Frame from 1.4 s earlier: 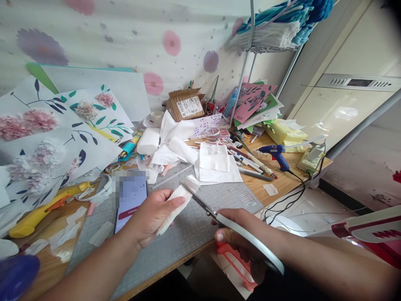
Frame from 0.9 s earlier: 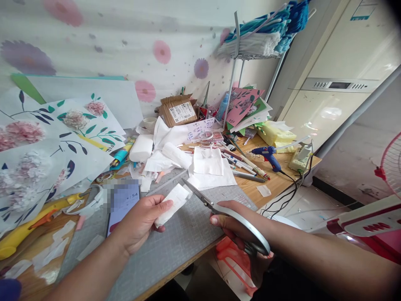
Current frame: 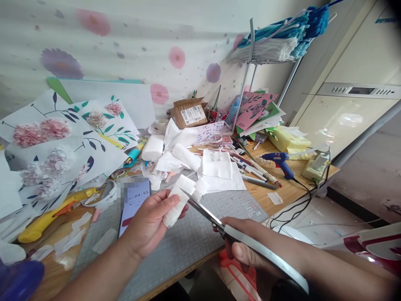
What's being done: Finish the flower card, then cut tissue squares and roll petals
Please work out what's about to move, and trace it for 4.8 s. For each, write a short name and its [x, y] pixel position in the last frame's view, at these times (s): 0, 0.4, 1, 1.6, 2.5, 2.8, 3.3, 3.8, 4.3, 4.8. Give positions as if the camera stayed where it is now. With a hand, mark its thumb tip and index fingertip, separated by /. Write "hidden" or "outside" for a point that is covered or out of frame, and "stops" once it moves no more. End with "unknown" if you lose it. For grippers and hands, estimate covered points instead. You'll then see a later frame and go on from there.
large silver scissors: [231, 232] [226, 233] [229, 223] [237, 216] [228, 233] [226, 234] [226, 234] [223, 236] [223, 234] [248, 183]
folded white tissue strip: [179, 201] [183, 206] [190, 196] [180, 189] [180, 200] [182, 203] [183, 204] [182, 202] [185, 204] [171, 195]
left hand: [183, 195]/[184, 193] [190, 201]/[185, 206] [189, 202]/[182, 209] [181, 193]/[180, 196] [182, 195]/[180, 202] [186, 198]/[181, 204] [185, 198]/[179, 207] [185, 199]/[181, 204] [189, 201]/[180, 210] [177, 191]/[165, 193]
right hand: [232, 256]/[223, 249] [224, 259]/[219, 248] [216, 236]/[220, 234] [237, 224]/[226, 225] [233, 262]/[221, 245] [226, 263]/[221, 250] [227, 261]/[219, 250] [211, 262]/[217, 249] [212, 257]/[219, 249] [253, 193]/[248, 179]

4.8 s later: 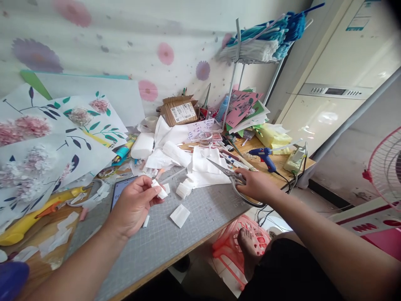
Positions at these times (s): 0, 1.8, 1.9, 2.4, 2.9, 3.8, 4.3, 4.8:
large silver scissors: [236, 177] [224, 185] [225, 185] [222, 179] [227, 180] stops
folded white tissue strip: [159, 190] hidden hidden [68, 246] [78, 235] stops
small white tissue square: [180, 216] [180, 216] [180, 216] [180, 216] [181, 217] [162, 196] [162, 191] [160, 191]
right hand: [239, 185]/[234, 174] [208, 182]/[209, 175] [210, 183]/[210, 177] [214, 197]/[210, 192] [191, 219]/[180, 216] [165, 208]/[164, 201] [165, 202]/[160, 188] [161, 198]/[157, 189]

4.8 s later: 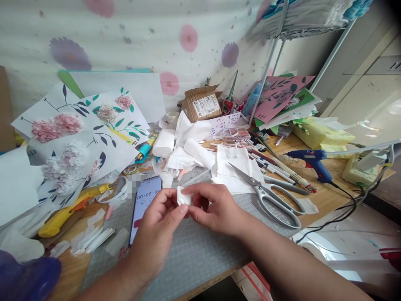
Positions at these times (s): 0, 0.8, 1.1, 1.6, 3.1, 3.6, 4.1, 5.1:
small white tissue square: [184, 198] [184, 202] [180, 203] [195, 212] hidden hidden hidden [213, 239]
small white tissue square: hidden hidden hidden [218, 164] [188, 192] [185, 195] [201, 204] [201, 204]
large loosely folded white tissue: [199, 153] [199, 153] [199, 153] [199, 153] [199, 153] [199, 153] [199, 153] [247, 112]
left hand: [188, 201]/[185, 197] [185, 200]/[186, 200] [180, 199]/[173, 193] [194, 209]/[196, 206] unknown
right hand: [186, 210]/[181, 198] [192, 201]/[188, 199] [190, 214]/[188, 203] [219, 164]/[222, 166] [190, 191]/[195, 192] [187, 197]/[189, 198] [193, 184]/[192, 181] [262, 109]/[252, 102]

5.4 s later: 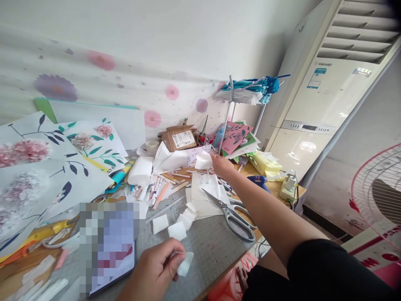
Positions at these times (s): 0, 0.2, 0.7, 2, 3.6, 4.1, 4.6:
small white tissue square: [185, 263] [183, 258] [182, 264] [176, 263] hidden hidden hidden
large loosely folded white tissue: [204, 160] [214, 166] stops
left hand: [184, 252]/[181, 265] [180, 248]/[184, 257] [176, 253]/[185, 258] [172, 256]/[177, 263] unknown
right hand: [209, 163]/[210, 157] [189, 180]/[188, 174] [176, 193]/[176, 190] [192, 176]/[190, 178] [244, 202]/[242, 202] [233, 198]/[232, 194] [232, 194]/[233, 191]

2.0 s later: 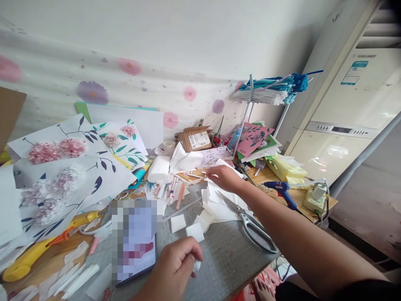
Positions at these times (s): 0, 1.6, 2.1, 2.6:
right hand: [210, 178]/[206, 179] [264, 209]/[261, 209] [250, 203]/[250, 200] [249, 200]/[250, 196]

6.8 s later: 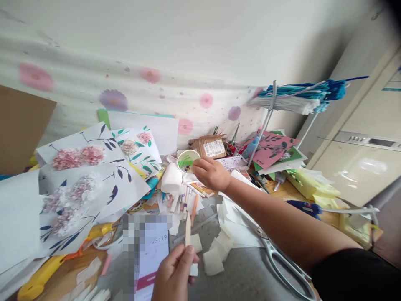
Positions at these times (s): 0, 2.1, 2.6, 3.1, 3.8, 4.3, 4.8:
small white tissue square: [194, 269] hidden [192, 265] [197, 267] [215, 282] [202, 256] [204, 262]
flat wooden stick: [188, 232] hidden [186, 228] [191, 228] [218, 240] [245, 242] [243, 243]
paper cup with green inside: [188, 161] [167, 157] stops
white paper cup: hidden hidden [183, 134] [210, 221] [216, 224] [224, 227] [224, 227]

